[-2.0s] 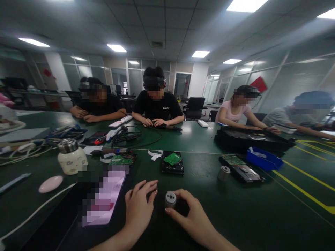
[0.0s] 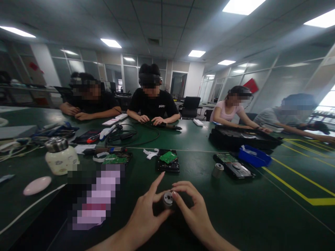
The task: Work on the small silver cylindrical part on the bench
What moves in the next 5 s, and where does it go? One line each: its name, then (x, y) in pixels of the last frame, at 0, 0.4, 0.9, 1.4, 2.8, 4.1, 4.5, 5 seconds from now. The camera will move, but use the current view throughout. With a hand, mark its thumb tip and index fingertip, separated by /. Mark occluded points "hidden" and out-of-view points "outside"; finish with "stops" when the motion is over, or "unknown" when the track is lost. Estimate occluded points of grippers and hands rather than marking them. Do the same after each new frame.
small silver metal cylinder: (168, 200) (159, 191) (167, 197) (167, 197) (164, 193) (165, 191) (165, 194) (164, 195)
left hand: (169, 210)/(164, 173) (162, 196)/(156, 173) (171, 204)/(170, 196) (170, 206)/(169, 191) (152, 192)/(158, 187) (163, 194)/(168, 178) (161, 191)/(163, 180) (150, 181)/(149, 178)
right hand: (175, 191)/(172, 191) (178, 196)/(175, 190) (172, 195)/(167, 191) (174, 192)/(166, 185) (169, 203)/(163, 188) (169, 206)/(163, 189) (165, 205)/(163, 191) (165, 205)/(163, 191)

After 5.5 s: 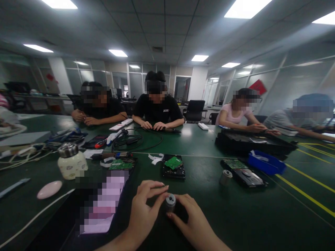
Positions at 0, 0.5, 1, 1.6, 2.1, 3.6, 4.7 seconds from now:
left hand: (164, 192)/(165, 187) (167, 195)/(171, 190) (167, 205)/(169, 181) (169, 213)/(167, 181) (170, 212)/(166, 181) (168, 209)/(163, 181) (170, 210)/(173, 196)
right hand: (171, 215)/(168, 199) (171, 214)/(168, 199) (178, 215)/(172, 189) (182, 211)/(171, 200) (184, 217)/(177, 199) (190, 203)/(185, 196) (175, 198)/(168, 192)

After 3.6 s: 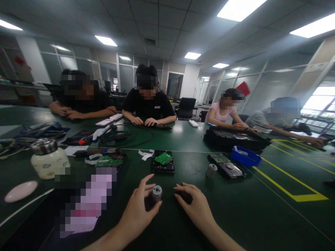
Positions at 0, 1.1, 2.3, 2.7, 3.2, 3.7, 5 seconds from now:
left hand: (158, 202)/(153, 176) (159, 203)/(163, 189) (146, 183)/(148, 182) (146, 187)/(147, 186) (157, 188)/(161, 185) (159, 188)/(164, 185) (159, 198)/(162, 185)
right hand: (179, 195)/(174, 189) (164, 192)/(158, 187) (156, 199)/(157, 190) (157, 198)/(158, 189) (157, 199)/(156, 190) (157, 198)/(155, 189) (168, 198)/(161, 188)

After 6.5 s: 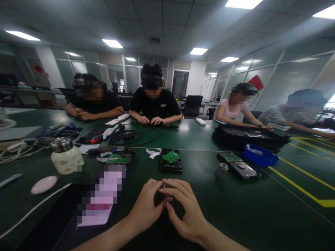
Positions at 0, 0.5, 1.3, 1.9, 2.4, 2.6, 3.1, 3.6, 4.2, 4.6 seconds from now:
right hand: (172, 205)/(162, 193) (174, 199)/(166, 186) (175, 200)/(168, 193) (176, 199)/(170, 193) (172, 201)/(161, 188) (172, 199)/(162, 186) (178, 187)/(172, 175) (183, 183)/(179, 178) (181, 186)/(178, 183) (179, 187)/(173, 180)

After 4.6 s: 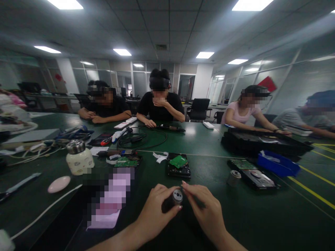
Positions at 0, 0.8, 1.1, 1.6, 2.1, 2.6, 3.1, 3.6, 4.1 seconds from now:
small silver metal cylinder: (177, 197) (178, 199) (177, 199) (175, 196) (178, 199) (178, 205) (177, 200) (178, 200) (176, 204)
left hand: (179, 206)/(183, 191) (176, 209)/(184, 194) (176, 208)/(182, 198) (174, 205)/(176, 185) (175, 195)/(182, 190) (175, 194)/(179, 194) (166, 195)/(169, 191) (176, 199)/(181, 193) (175, 196)/(179, 191)
right hand: (188, 193)/(181, 187) (186, 199)/(178, 195) (184, 199)/(176, 193) (181, 201)/(177, 184) (176, 206)/(174, 193) (173, 213)/(176, 202) (173, 207)/(176, 199) (175, 209)/(172, 197) (172, 214)/(170, 197)

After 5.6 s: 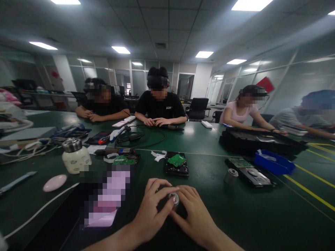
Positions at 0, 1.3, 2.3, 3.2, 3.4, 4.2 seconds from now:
left hand: (173, 198)/(180, 187) (163, 187)/(165, 185) (174, 192)/(178, 190) (166, 189)/(173, 195) (172, 193)/(177, 186) (161, 189)/(162, 185)

